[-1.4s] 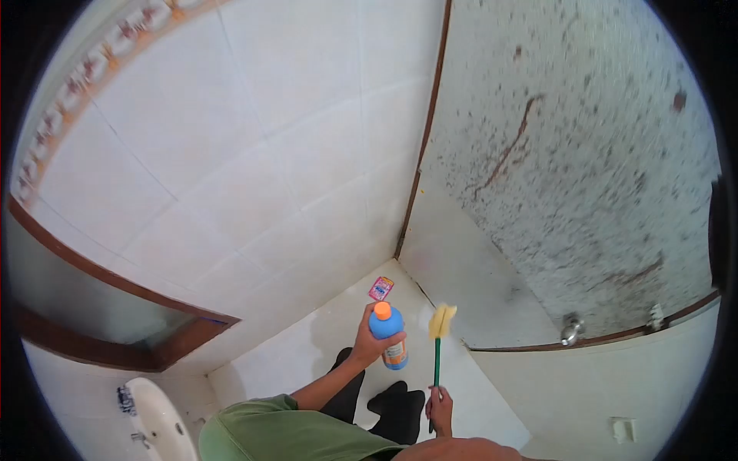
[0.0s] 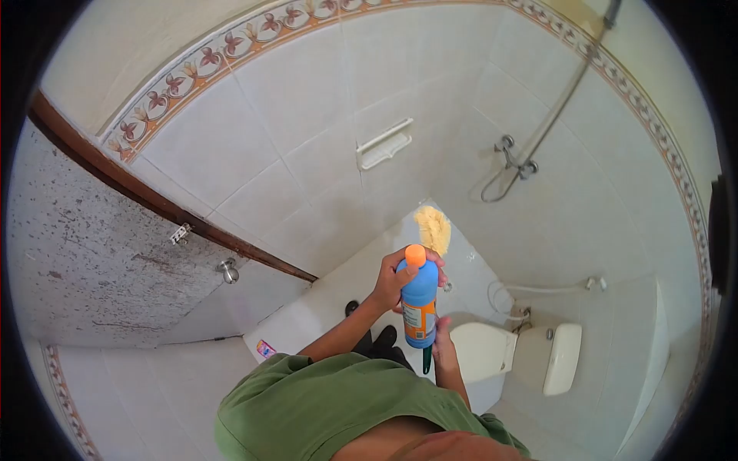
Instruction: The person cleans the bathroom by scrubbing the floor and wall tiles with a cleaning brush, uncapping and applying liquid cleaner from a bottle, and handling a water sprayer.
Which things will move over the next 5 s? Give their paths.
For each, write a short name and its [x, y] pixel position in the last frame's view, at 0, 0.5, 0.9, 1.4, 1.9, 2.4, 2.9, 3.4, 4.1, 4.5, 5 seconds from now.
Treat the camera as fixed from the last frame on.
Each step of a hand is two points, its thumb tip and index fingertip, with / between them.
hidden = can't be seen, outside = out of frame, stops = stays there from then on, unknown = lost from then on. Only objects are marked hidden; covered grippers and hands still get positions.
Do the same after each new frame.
blue cleaner bottle: [419, 300] [399, 224] [397, 214] [423, 220] [406, 221] [391, 223] [400, 225] [427, 233] stops
orange bottle cap: [415, 255] [365, 167] [368, 164] [408, 178] [377, 179] [351, 179] [336, 202] [353, 227] [358, 238] stops
green-handled yellow scrub brush: [431, 248] [419, 195] [412, 182] [443, 185] [432, 189] [420, 196] [434, 194] [453, 190] [454, 184] stops
left hand: [413, 267]/[431, 257] [368, 174]/[369, 157] [371, 166]/[360, 149] [417, 169]/[406, 161] [388, 169]/[372, 179] [356, 181]/[351, 168] [340, 210]/[334, 192] [358, 237]/[351, 219] [361, 246]/[356, 229] stops
right hand: [436, 304]/[416, 298] [408, 263]/[409, 230] [421, 244]/[413, 215] [453, 245]/[444, 218] [435, 248]/[431, 219] [413, 256]/[416, 229] [423, 257]/[429, 230] [459, 256]/[461, 224] [469, 250]/[467, 215] stops

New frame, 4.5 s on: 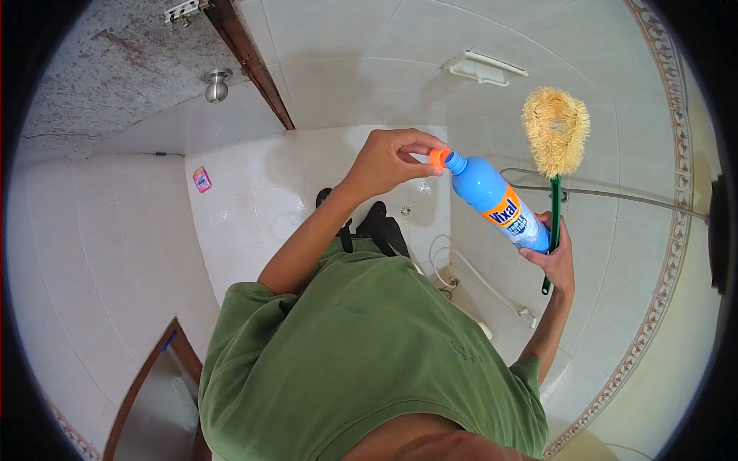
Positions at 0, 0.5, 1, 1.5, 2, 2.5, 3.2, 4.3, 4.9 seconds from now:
blue cleaner bottle: [498, 204] [500, 204] [494, 201] [504, 167] [513, 170] [521, 170] [525, 174] [557, 195] [558, 196]
orange bottle cap: [439, 158] [437, 159] [434, 153] [365, 62] hidden hidden hidden [661, 144] [620, 190]
green-handled yellow scrub brush: [556, 186] [557, 185] [557, 184] [545, 176] [552, 180] [559, 178] [558, 181] [575, 212] [580, 209]
left hand: [438, 170]/[443, 147] [436, 172]/[440, 148] [433, 167]/[437, 142] [373, 77]/[357, 54] unknown
right hand: [522, 252]/[539, 221] [523, 253]/[541, 220] [516, 250]/[533, 218] [489, 219]/[507, 193] [503, 219]/[520, 195] [517, 219]/[529, 196] [524, 221]/[533, 200] [543, 226]/[551, 216] [547, 231]/[558, 214]

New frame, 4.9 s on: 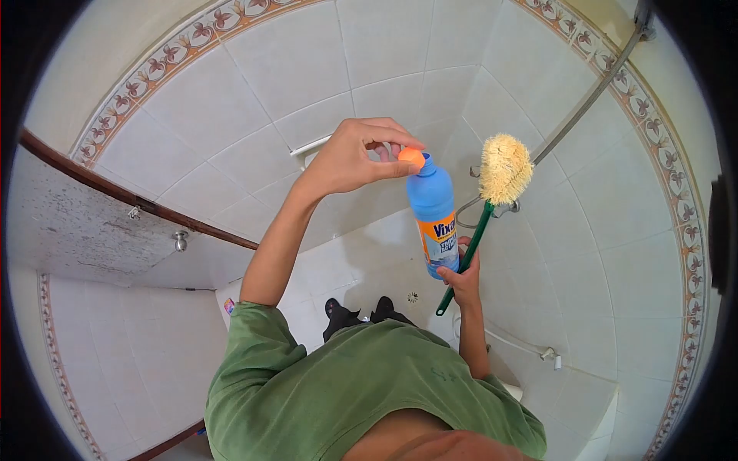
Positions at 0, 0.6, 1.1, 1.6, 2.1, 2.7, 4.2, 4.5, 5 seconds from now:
blue cleaner bottle: [436, 221] [425, 227] [427, 220] [487, 296] [539, 366] [560, 378] hidden hidden hidden
orange bottle cap: [411, 159] [417, 174] [432, 158] [547, 274] [575, 348] [569, 382] hidden hidden [580, 385]
green-handled yellow scrub brush: [484, 216] [476, 217] [478, 219] [511, 287] [539, 385] [469, 430] [234, 134] [206, 116] [227, 151]
left hand: [414, 168]/[422, 152] [403, 179]/[413, 161] [415, 168]/[418, 139] [494, 228]/[509, 202] [534, 384]/[546, 367] [548, 386]/[564, 369] [226, 257]/[234, 255] [222, 246]/[228, 247] [231, 233]/[236, 234]
right hand: [437, 270]/[458, 241] [432, 271]/[451, 242] [426, 270]/[446, 240] [454, 318]/[468, 286] [509, 389]/[524, 385] [457, 435]/[453, 432] [260, 185]/[269, 200] [230, 165]/[241, 181] [239, 181]/[248, 182]

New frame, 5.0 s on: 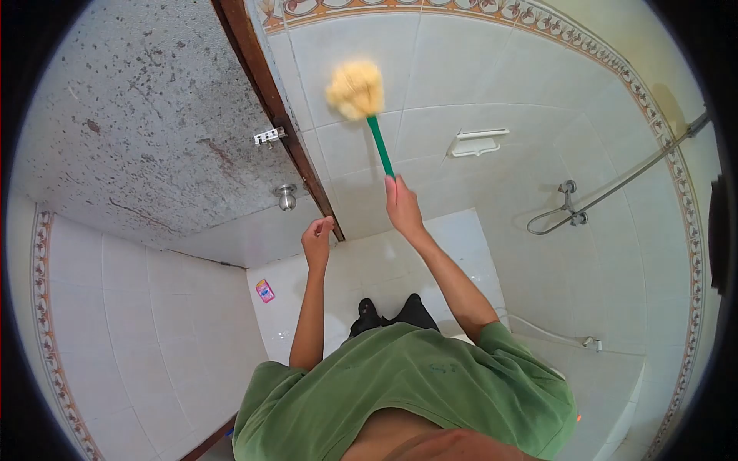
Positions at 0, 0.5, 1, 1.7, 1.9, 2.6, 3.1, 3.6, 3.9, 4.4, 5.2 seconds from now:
green-handled yellow scrub brush: [377, 133] [338, 88] [389, 164] [408, 233] [405, 239] [419, 244] [406, 276] [417, 281] [415, 284] [405, 301] [418, 295]
white handheld water sprayer: [592, 342] [592, 342] [592, 342] [592, 342] [592, 342] [607, 339] [585, 335] [605, 342] [613, 345] [601, 338] [600, 342]
left hand: [329, 219]/[331, 221] [348, 226]/[351, 229] [349, 228]/[353, 233] [412, 241]/[413, 236] [408, 236]/[408, 234] [423, 248]/[425, 248] [410, 273]/[411, 276] [421, 279]/[421, 282] [421, 283]/[420, 287] [406, 304]/[403, 307] [419, 300]/[415, 302]
right hand: [386, 171]/[388, 174] [362, 153]/[365, 156] [394, 187]/[394, 194] [458, 279]/[456, 279] [560, 326]/[560, 327] [604, 329]/[603, 331] [564, 348]/[567, 340] [577, 356]/[583, 347] [583, 359]/[586, 349] [588, 332]/[586, 332] [589, 338]/[588, 338]

